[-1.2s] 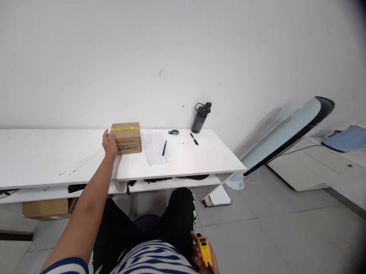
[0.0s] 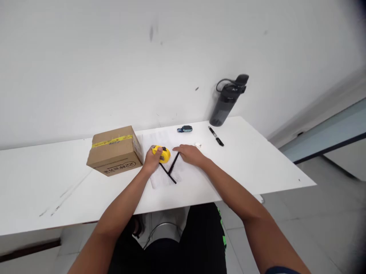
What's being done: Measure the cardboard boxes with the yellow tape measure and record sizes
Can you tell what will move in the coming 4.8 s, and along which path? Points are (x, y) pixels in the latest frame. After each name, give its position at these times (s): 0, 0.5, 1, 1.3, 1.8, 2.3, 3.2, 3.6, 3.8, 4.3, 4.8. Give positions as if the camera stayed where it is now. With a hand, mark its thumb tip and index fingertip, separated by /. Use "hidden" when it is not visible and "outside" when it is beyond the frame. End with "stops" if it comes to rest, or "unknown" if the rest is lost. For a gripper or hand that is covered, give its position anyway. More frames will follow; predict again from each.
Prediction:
slim black pen: (174, 162) (174, 155) (203, 163) (201, 164) (200, 165) (201, 164) (203, 165) (203, 164) (204, 165) (212, 159) (184, 155)
left hand: (160, 147)/(159, 149) (156, 143)/(158, 148) (160, 145)/(161, 149) (171, 152)/(165, 152) (171, 152)/(165, 153) (173, 156)/(166, 155) (169, 155)/(168, 152) (170, 153)/(169, 153) (166, 151)/(167, 149) (161, 151)/(164, 148) (154, 150)/(157, 148)
right hand: (182, 153)/(174, 151) (184, 152)/(181, 154) (184, 160)/(189, 168) (181, 165)/(190, 171) (181, 166)/(190, 172) (182, 164)/(192, 171) (182, 164)/(194, 171) (184, 161)/(196, 169) (184, 162)/(196, 169) (195, 151)/(193, 157) (190, 152)/(184, 145)

